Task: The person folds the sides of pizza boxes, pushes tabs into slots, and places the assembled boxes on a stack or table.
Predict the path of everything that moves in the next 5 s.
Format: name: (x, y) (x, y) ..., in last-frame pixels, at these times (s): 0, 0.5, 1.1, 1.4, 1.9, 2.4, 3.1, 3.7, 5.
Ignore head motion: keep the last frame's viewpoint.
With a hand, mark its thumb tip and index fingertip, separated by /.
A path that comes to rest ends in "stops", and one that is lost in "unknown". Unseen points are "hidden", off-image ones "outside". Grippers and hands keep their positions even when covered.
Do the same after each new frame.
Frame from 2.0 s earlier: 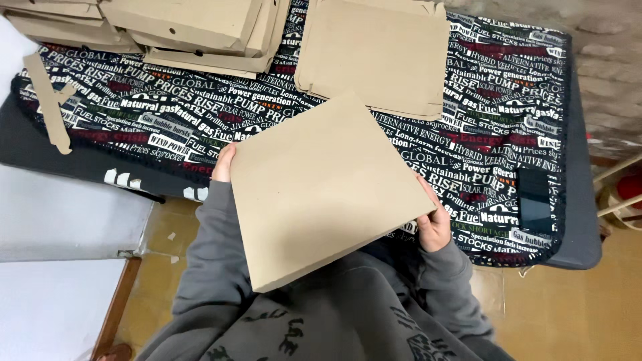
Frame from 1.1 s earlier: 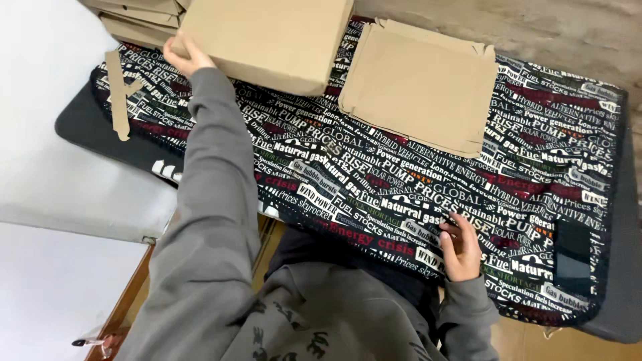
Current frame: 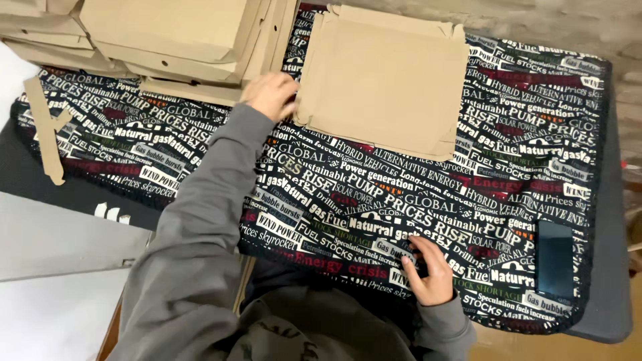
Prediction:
brown cardboard pizza box lid: (383, 82) (386, 78) (389, 103) (380, 122) (372, 133) (373, 146) (372, 154) (350, 178) (334, 183)
left hand: (290, 90)/(282, 71) (311, 111)/(309, 113) (312, 114)/(313, 110) (304, 150)/(309, 146) (295, 194)/(303, 192) (314, 204)/(311, 202) (319, 218)/(315, 199) (271, 220)/(271, 218) (364, 286)/(358, 281)
right hand: (405, 258)/(410, 239) (406, 256)/(410, 239) (406, 254)/(410, 236) (404, 235)/(414, 213) (395, 189)/(398, 183) (381, 206)/(387, 201) (367, 217)/(372, 210) (426, 247)/(429, 224) (387, 257)/(383, 250)

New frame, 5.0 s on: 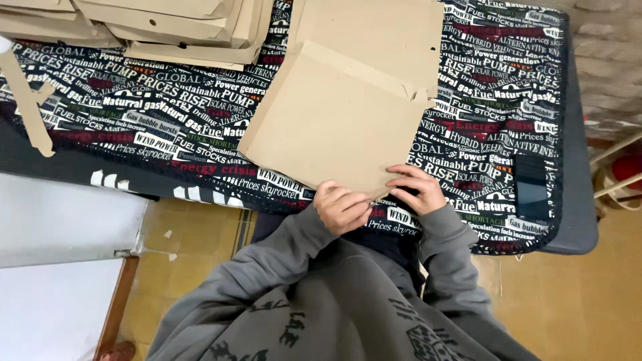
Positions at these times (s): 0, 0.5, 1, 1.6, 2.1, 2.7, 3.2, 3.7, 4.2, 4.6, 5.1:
brown cardboard pizza box lid: (336, 122) (337, 124) (342, 120) (339, 144) (337, 146) (336, 145) (336, 141) (338, 140) (337, 144) (343, 138) (365, 127)
left hand: (373, 206)/(367, 205) (367, 201)/(359, 208) (371, 207)/(365, 194) (367, 231)/(357, 233) (363, 232)/(353, 234) (364, 233)/(356, 233) (364, 234)/(355, 233) (365, 232)/(355, 232) (369, 241)/(350, 231) (352, 218)/(339, 223) (317, 188)/(310, 185)
right hand: (389, 190)/(385, 184) (381, 191)/(382, 187) (375, 199)/(375, 189) (429, 121)/(446, 117) (437, 128)/(438, 118) (436, 121)/(430, 115) (434, 121)/(426, 110) (441, 123)/(431, 114) (433, 123)/(430, 120) (441, 129)/(434, 128) (436, 167)/(440, 149)

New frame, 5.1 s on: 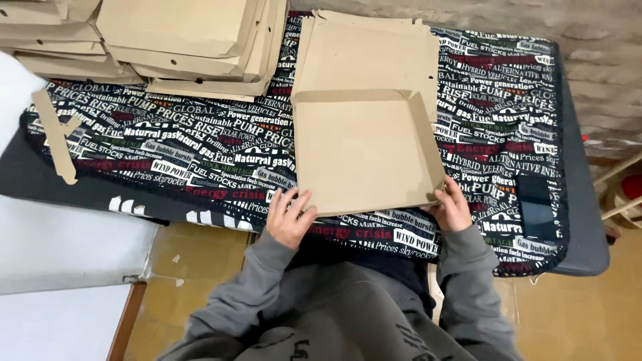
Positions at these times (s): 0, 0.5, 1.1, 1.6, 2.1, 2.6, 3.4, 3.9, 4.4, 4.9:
brown cardboard pizza box lid: (365, 152) (363, 115) (256, 56) (94, 21) (149, 6) (172, 39) stops
brown cardboard pizza box base with holes: (369, 58) (369, 58) (369, 58) (369, 58) (369, 58) (369, 58) (380, 63) (357, 116) (355, 136) (363, 141)
left hand: (320, 211)/(314, 208) (295, 170)/(290, 167) (231, 126)/(225, 121) (231, 73)/(219, 63) (254, 50)/(248, 26) (300, 114)/(299, 104) (310, 90)/(309, 88) (314, 164)/(314, 159) (320, 187)/(318, 185) (315, 201)/(312, 193)
right hand: (437, 189)/(439, 172) (432, 197)/(438, 169) (425, 195)/(424, 178) (418, 196)/(416, 183) (415, 197)/(414, 183) (414, 198)/(414, 184) (413, 197)/(413, 181) (399, 165)/(407, 155) (389, 182)/(399, 179) (385, 196)/(393, 192)

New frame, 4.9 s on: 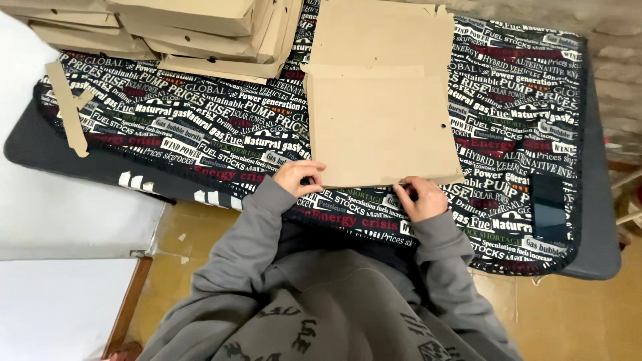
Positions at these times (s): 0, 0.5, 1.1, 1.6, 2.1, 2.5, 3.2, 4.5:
brown cardboard pizza box base with holes: (381, 126) (379, 129) (370, 135) (367, 138) (356, 141) (359, 148) (397, 147) (367, 183)
left hand: (323, 188)/(321, 180) (326, 188)/(323, 182) (305, 184)/(301, 173) (395, 210)/(395, 207) (365, 214)/(364, 213) (366, 229)/(353, 220) (372, 218)/(358, 215) (292, 228)/(294, 227)
right hand: (395, 187)/(402, 184) (393, 189)/(400, 187) (449, 204)/(450, 193) (437, 202)/(430, 191) (418, 204)/(413, 198) (402, 214)/(398, 208) (390, 216)/(399, 209) (444, 142)/(449, 137)

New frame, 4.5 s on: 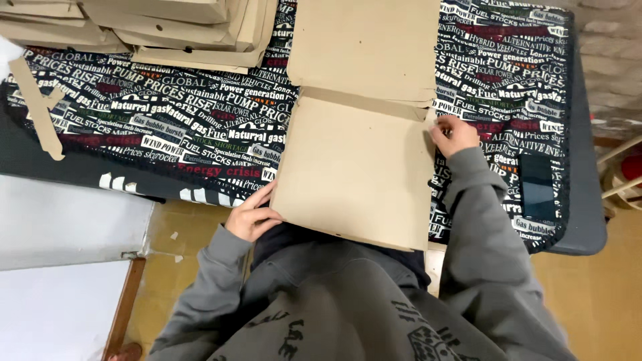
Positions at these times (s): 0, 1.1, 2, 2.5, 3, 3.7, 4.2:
brown cardboard pizza box lid: (154, 5) (154, 5) (154, 5) (154, 5) outside (427, 100) (366, 146)
brown cardboard pizza box base with holes: (355, 168) (350, 169) (361, 132) (359, 140) (359, 140) (326, 190) hidden
left hand: (282, 218)/(284, 217) (282, 219)/(283, 217) (295, 203)/(291, 202) (264, 44)/(241, 19) outside (286, 157)/(279, 127) (293, 184)/(276, 172)
right hand: (433, 122)/(438, 118) (426, 116)/(420, 108) (453, 170)/(453, 156) (425, 183)/(430, 162) (426, 183)/(433, 165) (465, 198)/(474, 178) (419, 191)/(432, 179)

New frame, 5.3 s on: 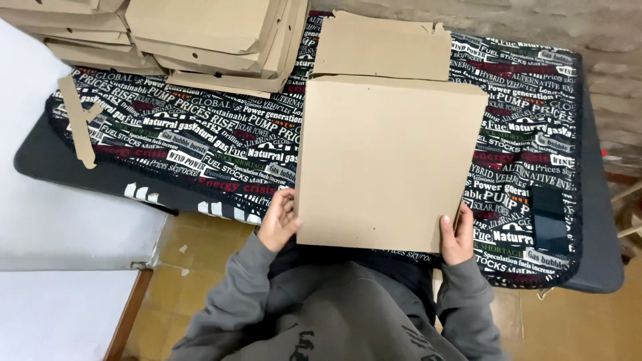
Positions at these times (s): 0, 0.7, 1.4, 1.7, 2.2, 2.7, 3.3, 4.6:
brown cardboard pizza box lid: (386, 164) (361, 184) (351, 199) (349, 209) (382, 179) (338, 108) (189, 16) (190, 6)
flat brown cardboard pizza box blank: (381, 50) (381, 50) (381, 50) (381, 50) (381, 50) (381, 50) (381, 50) (389, 71)
left hand: (310, 221)/(297, 188) (260, 122)/(281, 95) (266, 133)/(280, 122) (277, 139)/(282, 127) (307, 209)/(304, 178) (251, 149)/(255, 128) (245, 58)/(206, 71) (322, 85)/(323, 83)
right hand: (446, 216)/(454, 200) (433, 218)/(439, 198) (426, 223)/(428, 206) (419, 213)/(418, 202) (446, 182)/(447, 170) (453, 185)/(449, 169) (432, 199)/(433, 184) (427, 199)/(428, 185)

